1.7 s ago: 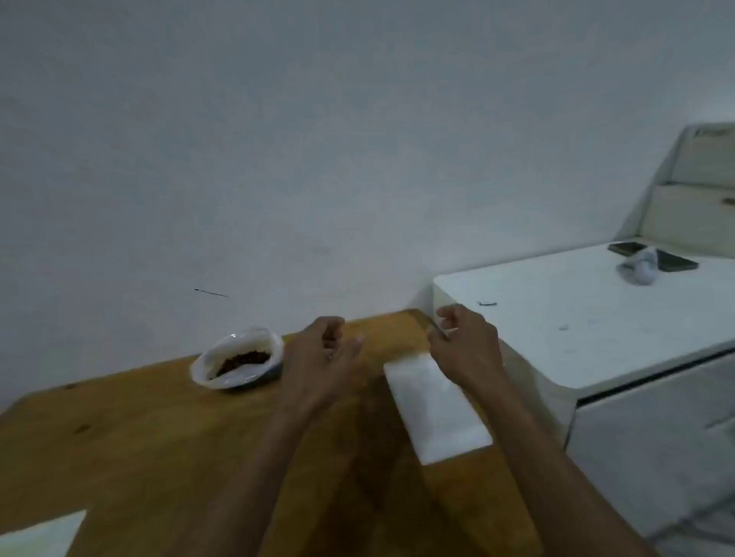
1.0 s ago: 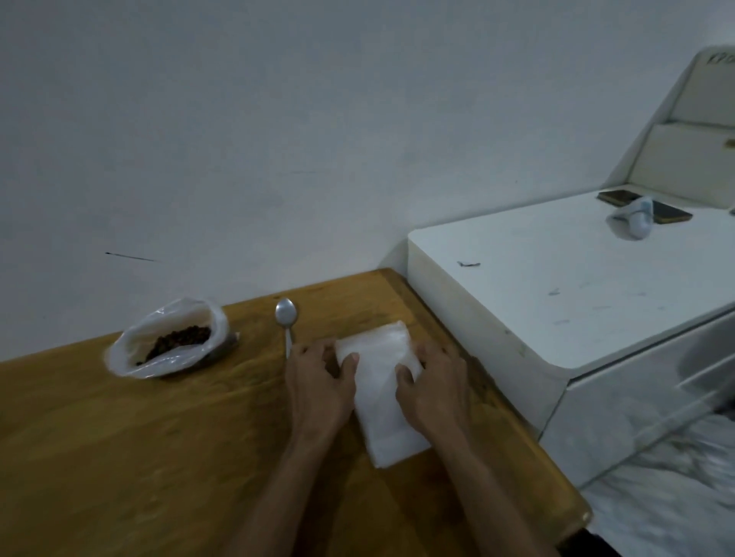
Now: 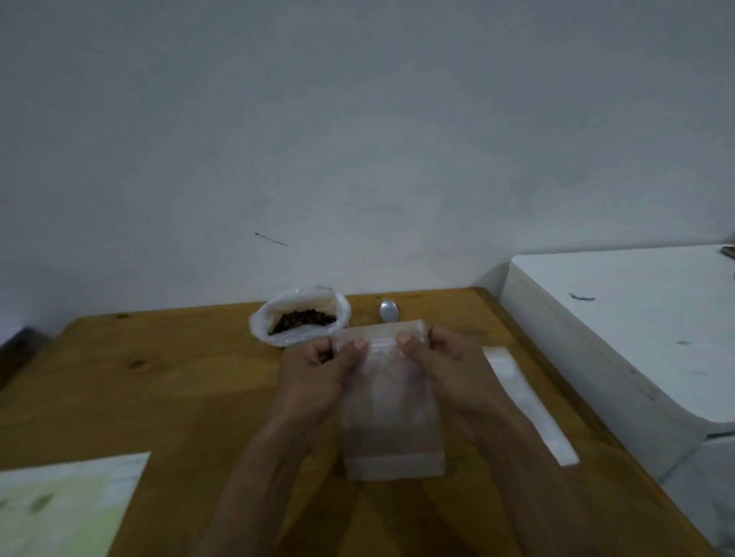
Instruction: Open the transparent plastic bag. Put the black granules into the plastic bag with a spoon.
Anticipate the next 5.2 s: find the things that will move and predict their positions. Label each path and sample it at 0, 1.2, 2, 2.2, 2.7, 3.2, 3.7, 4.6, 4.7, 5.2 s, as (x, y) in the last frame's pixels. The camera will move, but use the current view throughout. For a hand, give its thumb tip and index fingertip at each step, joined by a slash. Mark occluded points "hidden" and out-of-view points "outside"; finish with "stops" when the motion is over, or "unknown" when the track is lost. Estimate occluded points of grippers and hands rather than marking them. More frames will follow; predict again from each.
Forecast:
transparent zip plastic bag: (388, 400) (287, 384) (282, 387) (282, 391) (243, 398) (250, 393) (243, 369) (236, 371) (240, 373) (251, 375)
metal spoon: (389, 312) (389, 312) (389, 312) (389, 312) (389, 312) (389, 312) (385, 327) (335, 328) (335, 334) (340, 335)
plastic-lined bowl of black granules: (301, 318) (301, 318) (301, 318) (301, 318) (301, 318) (301, 318) (301, 318) (289, 328) (291, 331) (296, 325)
left hand: (365, 338)/(371, 356) (298, 346)/(297, 354) (276, 371)/(281, 379) (281, 364)/(276, 367) (284, 444)/(259, 339) (288, 421)/(258, 335) (281, 388)/(243, 323) (277, 385)/(250, 327) (278, 388)/(252, 328) (288, 389)/(262, 329)
right hand: (401, 334)/(393, 342) (304, 366)/(298, 346) (297, 361)/(292, 362) (300, 370)/(300, 365) (273, 407)/(261, 366) (271, 389)/(259, 363) (382, 344)/(392, 347) (341, 314)/(339, 319) (344, 319)/(342, 323) (337, 327)/(330, 324)

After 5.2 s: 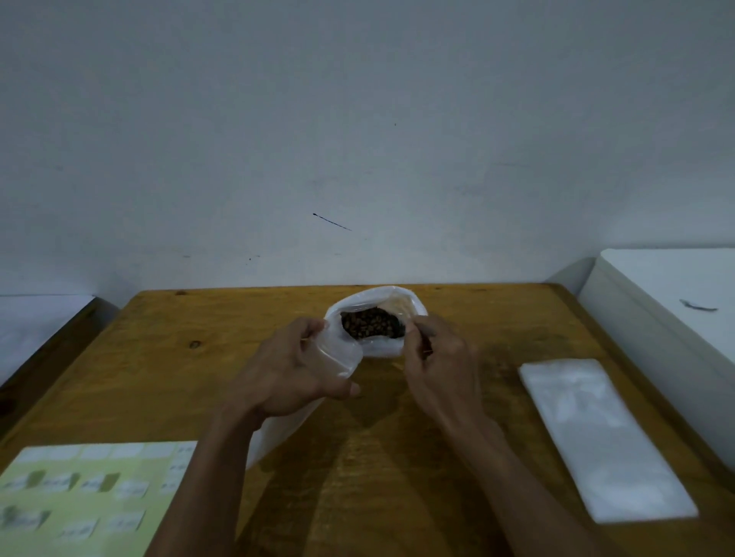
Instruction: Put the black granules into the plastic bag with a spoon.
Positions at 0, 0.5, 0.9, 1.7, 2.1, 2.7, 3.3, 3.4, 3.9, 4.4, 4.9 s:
transparent zip plastic bag: (319, 370) (320, 368) (315, 361) (326, 360) (322, 359) (321, 352) (315, 351) (315, 350) (315, 357) (314, 351) (304, 352)
metal spoon: (410, 330) (418, 332) (422, 318) (411, 333) (411, 332) (387, 322) (400, 341) (402, 340) (410, 330) (419, 328) (413, 341)
left hand: (359, 388)/(328, 318) (360, 391)/(325, 318) (355, 383)/(315, 310) (368, 387)/(326, 308) (366, 387)/(323, 306) (365, 371)/(317, 299) (360, 367)/(309, 298) (360, 368)/(309, 299) (351, 380)/(312, 303) (352, 374)/(306, 298) (353, 366)/(288, 289)
right hand: (412, 323)/(403, 318) (439, 328)/(426, 329) (449, 310)/(433, 321) (419, 325)/(409, 321) (433, 326)/(422, 328) (411, 302)/(397, 307) (417, 330)/(404, 334) (424, 330)/(411, 335) (435, 313)/(420, 323) (442, 313)/(425, 320) (423, 327)/(464, 308)

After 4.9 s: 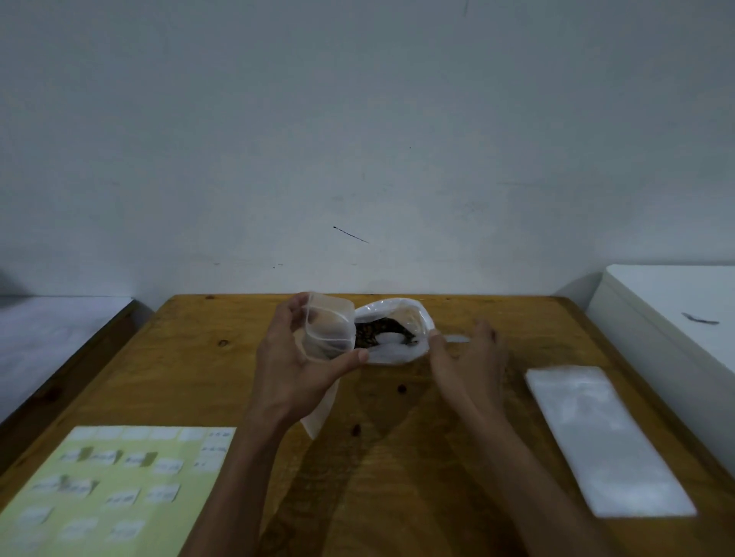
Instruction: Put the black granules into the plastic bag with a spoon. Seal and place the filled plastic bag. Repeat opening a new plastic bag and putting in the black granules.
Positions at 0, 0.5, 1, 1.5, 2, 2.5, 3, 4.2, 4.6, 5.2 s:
transparent zip plastic bag: (325, 347) (317, 350) (315, 365) (321, 409) (261, 544) outside (252, 533) (287, 502) stops
transparent zip plastic bag: hidden hidden hidden hidden hidden hidden hidden (576, 431) (595, 434) (400, 413)
left hand: (369, 359)/(311, 292) (357, 351)/(293, 286) (276, 316)/(284, 312) (311, 343)/(320, 345) (270, 440)/(279, 444) (238, 450)/(236, 470) (255, 435)/(238, 443) (562, 392)/(535, 397) (573, 386)/(528, 352) (402, 344)/(401, 363)
right hand: (432, 330)/(471, 314) (342, 314)/(341, 321) (360, 303)/(358, 312) (335, 351)/(337, 346) (295, 435)/(287, 442) (300, 458)/(298, 483) (297, 442)/(319, 441) (569, 387)/(608, 370) (613, 367)/(633, 346) (442, 335)/(422, 350)

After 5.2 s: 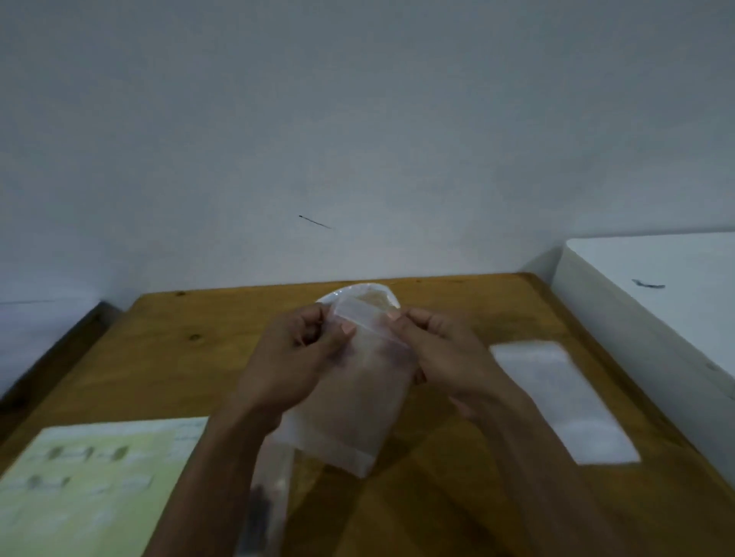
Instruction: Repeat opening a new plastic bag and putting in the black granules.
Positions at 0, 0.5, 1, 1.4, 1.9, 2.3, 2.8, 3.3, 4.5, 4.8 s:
transparent zip plastic bag: (350, 388) (272, 345) (290, 336) (299, 328) (284, 337) (293, 337) (267, 331) (276, 317) (295, 310) (296, 310)
metal spoon: (387, 329) (387, 329) (387, 329) (387, 329) (387, 329) (387, 329) (387, 329) (364, 317) (384, 280) (351, 277)
left hand: (350, 322)/(349, 340) (262, 281)/(261, 306) (277, 300)/(281, 325) (275, 309)/(262, 347) (320, 396)/(282, 268) (319, 382)/(298, 297) (305, 354)/(262, 288) (312, 339)/(271, 275) (329, 327)/(282, 270) (333, 326)/(286, 266)
right hand: (388, 311)/(370, 326) (274, 307)/(266, 308) (297, 317)/(290, 307) (315, 311)/(313, 307) (292, 342)/(292, 306) (316, 340)/(302, 311) (388, 322)/(411, 303) (383, 301)/(372, 307) (419, 273)/(406, 275) (384, 266)/(371, 267)

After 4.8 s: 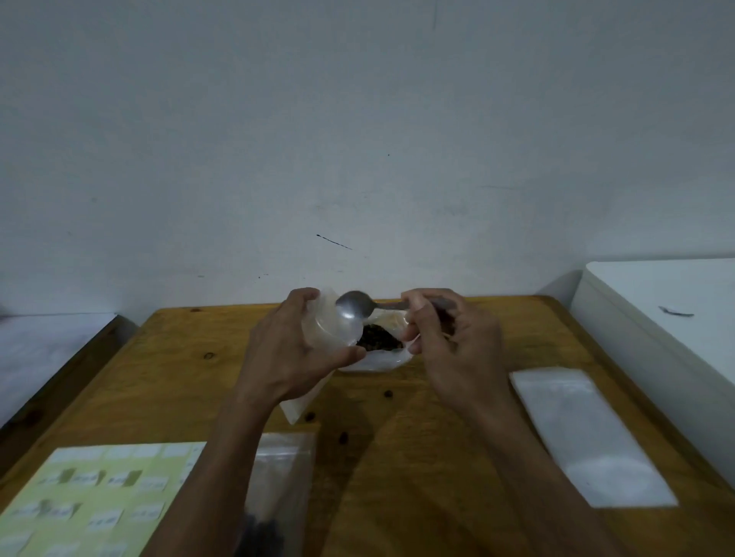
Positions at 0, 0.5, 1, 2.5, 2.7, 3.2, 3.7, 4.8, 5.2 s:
transparent zip plastic bag: (325, 333) (310, 329) (319, 337) (310, 333) (307, 337) (324, 347) (305, 342) (315, 353) (316, 393)
metal spoon: (388, 306) (397, 345) (419, 334) (388, 351) (387, 351) (402, 335) (391, 344) hidden hidden
left hand: (363, 352)/(316, 288) (346, 352)/(303, 290) (357, 368)/(315, 298) (342, 360)/(299, 291) (342, 364)/(299, 294) (365, 377)/(320, 308) (345, 353)/(291, 296) (275, 315)/(275, 319) (308, 336)/(306, 354)
right hand: (420, 294)/(405, 294) (417, 339)/(401, 342) (450, 328)/(440, 328) (405, 345)/(392, 347) (410, 349)/(402, 343) (435, 325)/(419, 330) (417, 331)/(403, 345) (356, 289)/(352, 300) (325, 340)/(328, 337)

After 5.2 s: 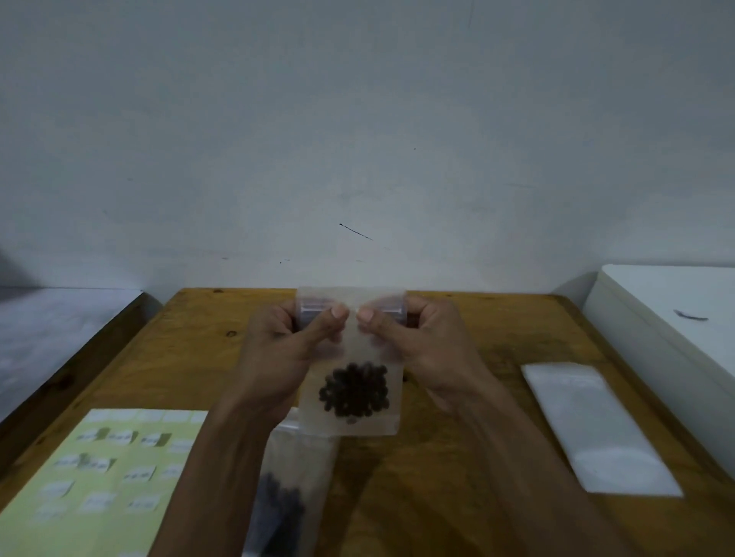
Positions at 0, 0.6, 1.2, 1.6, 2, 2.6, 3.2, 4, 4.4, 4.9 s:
transparent zip plastic bag: (351, 362) (387, 378) (398, 416) (387, 513) (380, 494) (380, 499) (387, 480) stops
transparent zip plastic bag: hidden hidden hidden hidden hidden hidden (571, 427) (586, 402) (435, 384) (339, 338)
left hand: (344, 311)/(338, 330) (352, 323)/(355, 337) (364, 338)/(362, 359) (369, 421)/(365, 420) (363, 423)/(353, 413) (370, 433)/(354, 394) (514, 393)/(494, 368) (558, 332)/(551, 339) (438, 306)/(426, 310) (336, 280)/(339, 307)
right hand: (359, 316)/(359, 316) (403, 328)/(393, 334) (423, 337)/(414, 341) (424, 432)/(420, 428) (407, 420)/(409, 383) (402, 424)/(405, 387) (559, 387)/(587, 368) (619, 359)/(621, 342) (476, 322)/(480, 326) (350, 312)/(341, 301)

